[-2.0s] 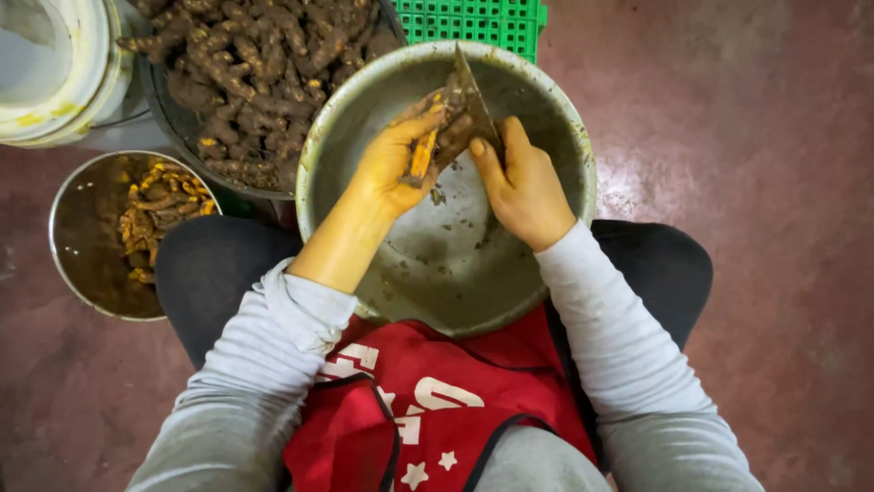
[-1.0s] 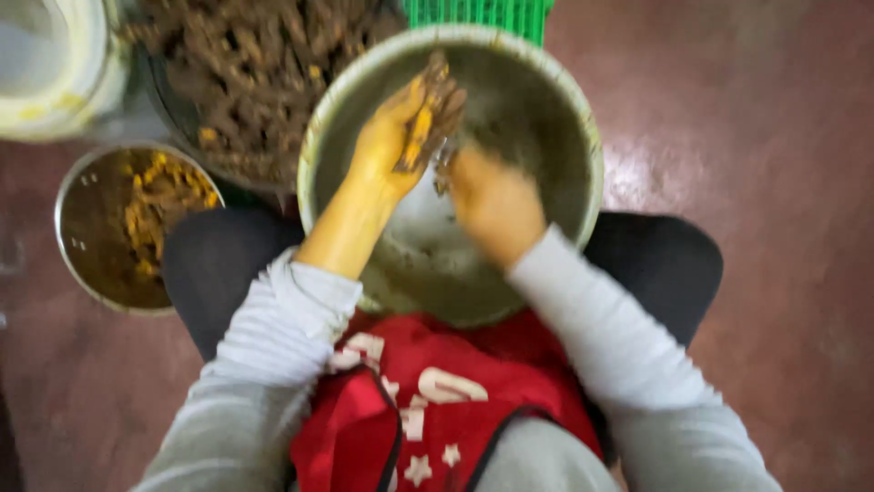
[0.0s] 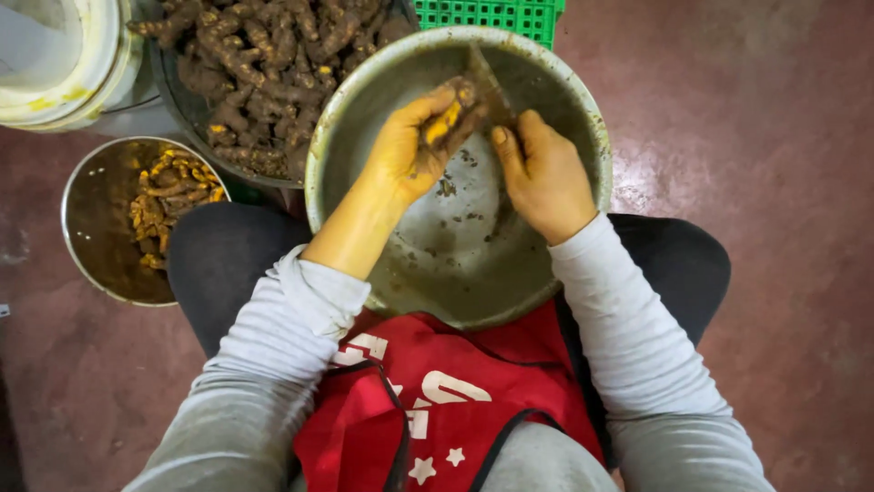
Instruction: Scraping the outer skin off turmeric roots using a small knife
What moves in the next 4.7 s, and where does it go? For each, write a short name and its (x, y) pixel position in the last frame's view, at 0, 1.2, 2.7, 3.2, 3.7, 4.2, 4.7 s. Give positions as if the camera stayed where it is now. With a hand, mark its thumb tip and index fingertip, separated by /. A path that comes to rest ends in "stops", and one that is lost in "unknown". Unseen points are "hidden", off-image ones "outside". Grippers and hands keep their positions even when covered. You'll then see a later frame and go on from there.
partly peeled turmeric root: (445, 120) (442, 103) (441, 113) (443, 109) (433, 107) (439, 106) (431, 105)
small knife: (497, 104) (478, 120) (461, 161) (476, 144) (442, 191) (455, 154) (479, 123)
left hand: (450, 97)/(461, 81) (431, 97)/(456, 57) (439, 82)/(470, 77) (444, 83)/(471, 70) (435, 75)/(475, 70) (439, 77)/(476, 73) (429, 69)/(460, 67)
right hand: (496, 135)/(520, 150) (470, 144)/(486, 141) (461, 169)/(471, 164) (469, 157)/(481, 158) (452, 190)/(457, 177) (457, 167)/(480, 176) (476, 144)/(490, 152)

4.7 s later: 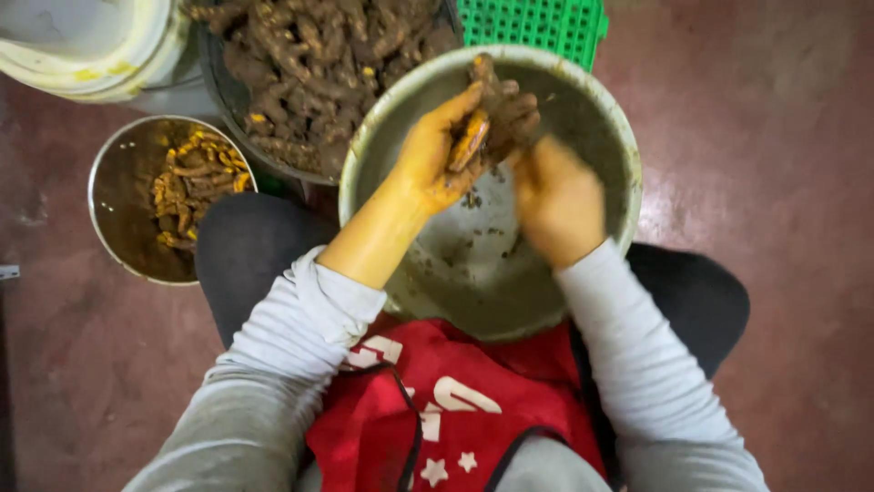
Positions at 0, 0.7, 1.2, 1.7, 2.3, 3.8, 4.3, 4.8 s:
partly peeled turmeric root: (475, 120) (474, 115) (464, 115) (471, 124) (474, 125) (474, 131) (460, 123) (457, 118)
small knife: (520, 142) (516, 127) (455, 187) (508, 137) (507, 150) (513, 134) (473, 182) (480, 181)
left hand: (479, 86)/(509, 86) (476, 73)/(499, 87) (463, 83)/(499, 79) (466, 89)/(510, 92) (472, 89)/(508, 88) (474, 76)/(516, 81) (456, 73)/(485, 76) (455, 64)/(488, 69)
right hand: (515, 163)/(528, 171) (503, 156)/(520, 168) (473, 198)/(492, 203) (510, 156)/(527, 167) (502, 171)/(512, 175) (512, 163)/(531, 176) (479, 196)/(500, 197) (479, 188)/(504, 195)

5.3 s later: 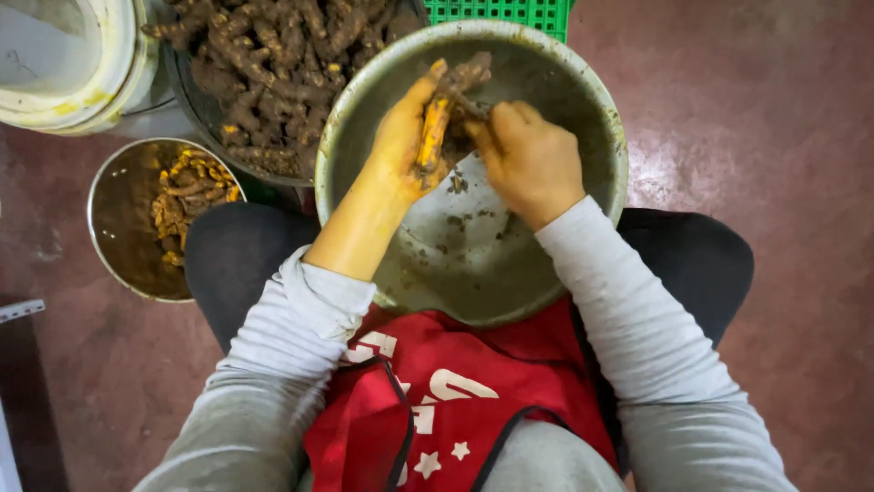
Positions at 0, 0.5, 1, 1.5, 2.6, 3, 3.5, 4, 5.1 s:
partly peeled turmeric root: (438, 116) (434, 94) (453, 138) (428, 119) (423, 108) (433, 109) (421, 107) (423, 112) (422, 123)
small knife: (475, 113) (421, 184) (550, 94) (495, 110) (450, 163) (466, 127) (444, 156) (456, 129) (478, 132)
left hand: (440, 67)/(479, 67) (429, 59)/(444, 75) (437, 67)/(492, 97) (418, 50)/(468, 61) (411, 46)/(454, 52) (419, 54)/(444, 54) (407, 53)/(433, 51) (402, 56)/(434, 55) (389, 44)/(424, 68)
right hand: (469, 144)/(493, 146) (437, 193)/(466, 191) (512, 117)/(526, 114) (496, 135)/(510, 160) (448, 179)/(479, 183) (462, 145)/(492, 153) (451, 164)/(486, 171) (458, 151)/(492, 161) (481, 142)/(507, 158)

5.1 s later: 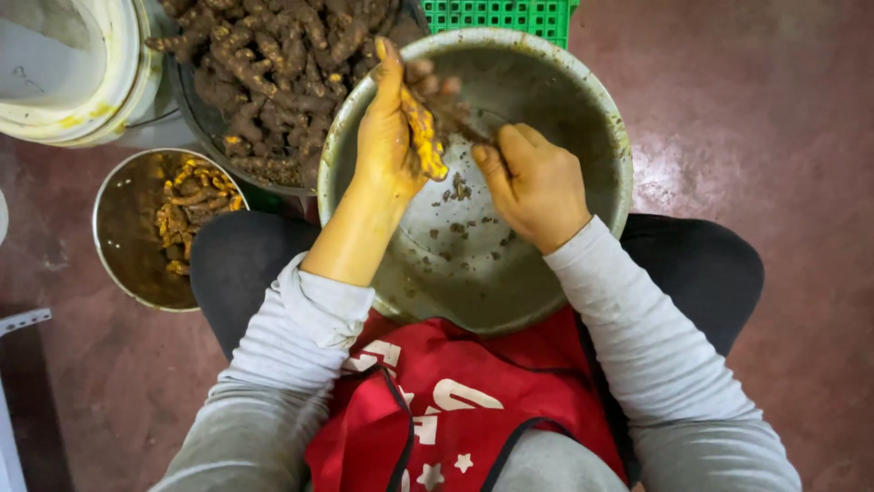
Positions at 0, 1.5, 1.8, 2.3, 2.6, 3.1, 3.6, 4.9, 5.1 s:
partly peeled turmeric root: (421, 128) (411, 132) (410, 140) (417, 144) (419, 137) (421, 139) (416, 142) (410, 136) (426, 150)
small knife: (478, 137) (457, 190) (450, 202) (456, 189) (458, 185) (459, 173) (453, 194) (454, 204) (464, 141)
left hand: (386, 49)/(423, 73) (366, 44)/(416, 83) (368, 50)/(415, 88) (375, 50)/(416, 92) (382, 44)/(425, 85) (401, 52)/(434, 93) (407, 51)/(428, 99) (392, 45)/(419, 89) (415, 51)/(435, 99)
right hand: (481, 147)/(507, 162) (455, 196)/(485, 196) (448, 216)/(481, 208) (452, 208)/(482, 202) (454, 205)/(485, 199) (459, 185)/(492, 186) (457, 197)/(494, 195) (456, 208)/(486, 205) (467, 163)/(502, 169)

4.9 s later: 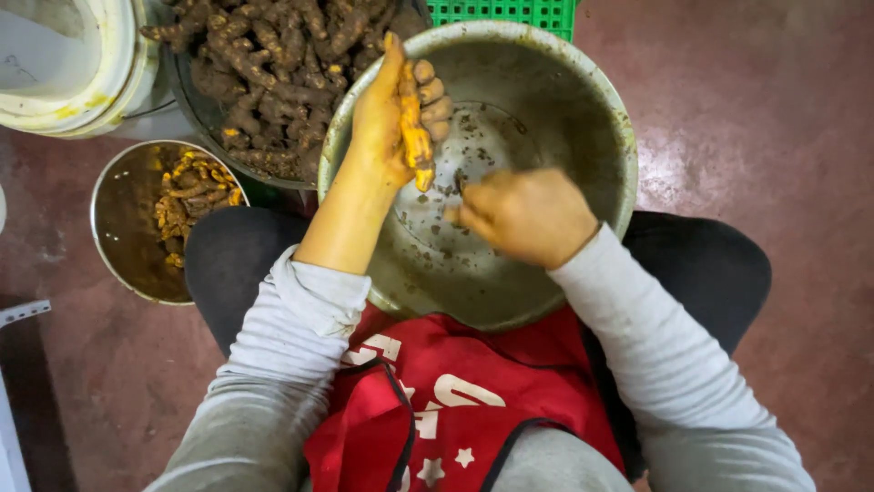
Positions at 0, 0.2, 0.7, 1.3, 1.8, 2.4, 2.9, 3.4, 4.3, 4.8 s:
partly peeled turmeric root: (414, 130) (430, 145) (417, 141) (414, 138) (425, 143) (418, 136) (428, 137) (431, 146) (426, 138) (424, 139)
small knife: (457, 200) (468, 136) (453, 161) (453, 204) (462, 164) (461, 193) (452, 154) (467, 180) (486, 175) (488, 165)
left hand: (396, 36)/(423, 82) (420, 42)/(440, 92) (396, 51)/(421, 90) (387, 52)/(414, 91) (420, 46)/(447, 82) (413, 40)/(462, 63) (428, 50)/(481, 74) (449, 65)/(492, 88) (433, 51)/(476, 69) (430, 46)/(465, 61)
right hand: (459, 204)/(489, 200) (471, 158)/(506, 165) (462, 170)/(497, 169) (466, 208)/(491, 196) (465, 183)/(497, 179) (465, 198)/(505, 193) (466, 168)/(494, 167) (467, 192)/(497, 183) (482, 181)/(517, 178) (489, 177)/(519, 174)

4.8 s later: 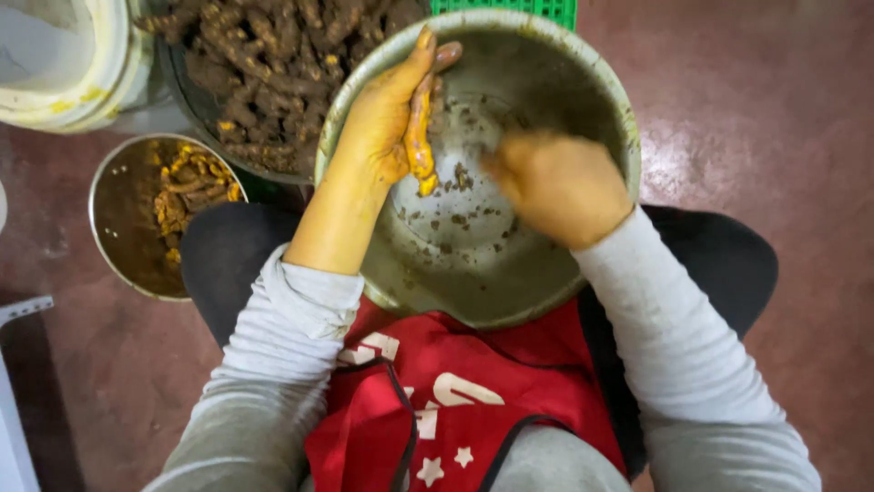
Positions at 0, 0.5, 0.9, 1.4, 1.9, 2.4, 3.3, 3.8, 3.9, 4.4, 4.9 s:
partly peeled turmeric root: (419, 130) (424, 124) (430, 99) (428, 92) (419, 92) (423, 97) (420, 113) (423, 113) (421, 114) (419, 112) (402, 97)
small knife: (486, 156) (456, 165) (479, 121) (468, 120) (448, 138) (453, 153) (473, 163) (462, 135) (472, 145) (463, 182) (435, 198)
left hand: (424, 33)/(462, 48) (402, 25)/(466, 50) (424, 43)/(467, 41) (426, 39)/(459, 35) (416, 35)/(450, 31) (420, 41)/(453, 42) (414, 38)/(433, 64) (411, 36)/(428, 67) (409, 36)/(426, 67) (401, 40)/(423, 62) (382, 38)/(401, 52)
right hand: (487, 168)/(518, 164) (439, 210)/(478, 189) (463, 160)/(507, 150) (474, 143)/(501, 150) (457, 159)/(480, 157) (458, 162)/(487, 164) (474, 167)/(504, 160) (484, 156)/(508, 150) (483, 160)/(508, 154) (481, 188)/(507, 178) (447, 196)/(480, 194)

